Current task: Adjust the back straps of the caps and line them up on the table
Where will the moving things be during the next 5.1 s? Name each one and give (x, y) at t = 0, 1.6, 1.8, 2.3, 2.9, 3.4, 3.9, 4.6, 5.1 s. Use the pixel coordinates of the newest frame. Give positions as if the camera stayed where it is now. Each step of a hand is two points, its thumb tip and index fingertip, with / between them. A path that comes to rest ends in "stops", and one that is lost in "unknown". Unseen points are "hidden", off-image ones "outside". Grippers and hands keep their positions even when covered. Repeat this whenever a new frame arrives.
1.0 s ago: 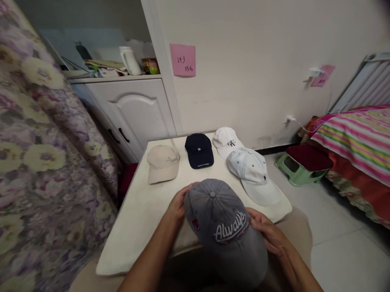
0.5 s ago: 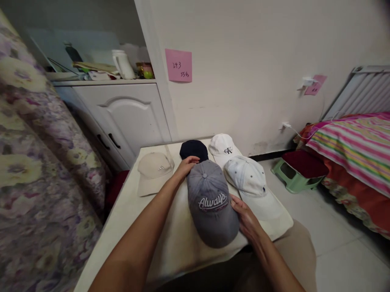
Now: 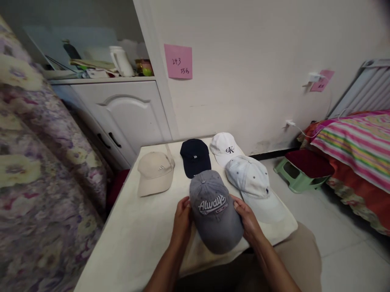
left hand: (193, 206)/(192, 201) (194, 213)/(190, 203) (193, 220)/(187, 206) (196, 227)/(190, 208) (190, 198)/(192, 191) (188, 190)/(192, 186) (190, 186)/(193, 182) (187, 195)/(191, 187) (183, 200)/(188, 197)
right hand: (234, 203)/(228, 196) (239, 219)/(233, 213) stops

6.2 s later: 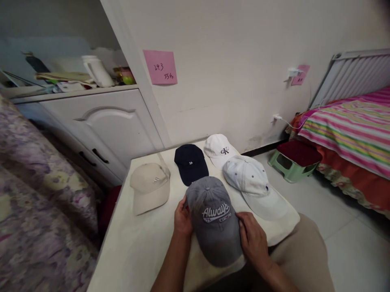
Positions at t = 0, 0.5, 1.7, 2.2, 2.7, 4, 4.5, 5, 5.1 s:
gray "Always" cap: (214, 218) (211, 218) (227, 252) (225, 244) (200, 268) stops
beige cap: (151, 187) (151, 187) (151, 187) (151, 187) (151, 187) (146, 211) (148, 251) (149, 273) (150, 286)
left hand: (188, 197)/(192, 193) (185, 203)/(183, 193) unknown
right hand: (243, 224)/(236, 216) (243, 225)/(236, 216) (242, 224)/(236, 218) (242, 224)/(236, 217) (251, 230)/(246, 223) (167, 264)/(165, 266) (175, 259)/(176, 247) (177, 262)/(175, 243) (178, 256)/(171, 250)

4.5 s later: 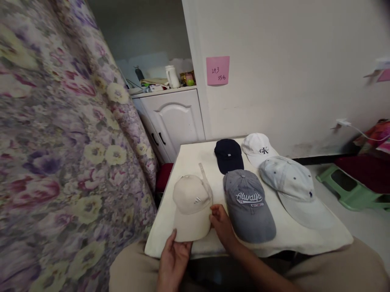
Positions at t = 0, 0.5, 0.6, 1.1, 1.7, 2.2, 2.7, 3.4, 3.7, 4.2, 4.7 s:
beige cap: (192, 206) (193, 218) (195, 225) (199, 239) (204, 252) (205, 262) (209, 262) (228, 283) (230, 285) (225, 283) (229, 288)
left hand: (178, 231)/(176, 218) (178, 225)/(178, 219) (178, 231)/(178, 221) (175, 248)/(173, 238) (162, 242)/(166, 238) (160, 256)/(167, 234) (167, 251)/(178, 231) (191, 255)/(195, 256) (194, 252)/(196, 258) (194, 249)/(197, 252) (208, 244)/(206, 258)
right hand: (211, 218)/(212, 211) (215, 217)/(213, 206) (218, 211)/(211, 207) (222, 211)/(215, 208) (237, 224)/(230, 215) (250, 235)/(230, 220) (251, 234)/(234, 221) (271, 256)/(258, 246) (269, 270)/(256, 254) (256, 242)/(252, 236) (227, 240)/(226, 237)

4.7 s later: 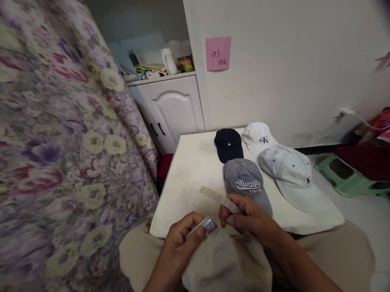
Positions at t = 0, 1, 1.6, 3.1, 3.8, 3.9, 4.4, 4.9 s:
beige cap: (225, 261) (199, 221) (212, 242) (212, 248) stops
left hand: (206, 225)/(205, 236) (182, 193)/(183, 201) (197, 213)/(194, 224) (195, 220)/(195, 223) (196, 222)/(197, 222) (196, 223)/(197, 222) stops
right hand: (225, 221)/(224, 218) (181, 193)/(185, 187) (209, 194)/(207, 202) (207, 210)/(206, 217) (211, 213)/(213, 217) (213, 212)/(213, 216) (208, 217)/(211, 222) (206, 217)/(211, 222)

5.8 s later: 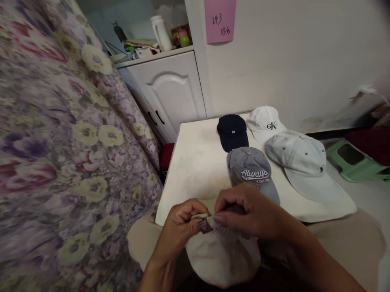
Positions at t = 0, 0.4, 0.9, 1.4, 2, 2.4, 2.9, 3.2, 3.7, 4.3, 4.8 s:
left hand: (208, 220)/(206, 219) (209, 216)/(208, 219) (212, 216)/(210, 218) (215, 215)/(216, 220) (214, 216)/(216, 212) (214, 213)/(214, 209) (214, 212)/(214, 208) (214, 212)/(213, 209) (214, 213)/(214, 210) (217, 219)/(215, 212) (224, 221)/(219, 214)
right hand: (216, 222)/(220, 225) (215, 223)/(218, 224) (219, 221)/(220, 223) (218, 216)/(223, 218) (218, 217)/(221, 219) (219, 214)/(222, 216) (219, 213)/(222, 217) (223, 212)/(226, 215) (222, 212)/(228, 216) (221, 216)/(228, 221) (223, 222)/(230, 225)

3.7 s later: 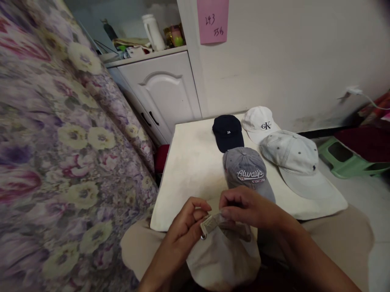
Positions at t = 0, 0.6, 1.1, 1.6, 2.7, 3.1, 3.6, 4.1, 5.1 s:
beige cap: (223, 254) (223, 256) (223, 255) (220, 258) (219, 260) stops
left hand: (209, 218)/(209, 213) (212, 224)/(211, 216) (220, 226)/(215, 218) (209, 221)/(216, 223) (216, 227)/(206, 245) (216, 228)/(202, 244) (215, 227)/(195, 242) (215, 226)/(194, 240) (218, 227)/(202, 244)
right hand: (218, 216)/(224, 219) (217, 220)/(224, 225) (218, 226)/(227, 229) (220, 226)/(228, 230) (220, 227)/(229, 233) (219, 221)/(227, 229) (219, 225)/(229, 231) (218, 226)/(228, 232) (215, 238)/(223, 237)

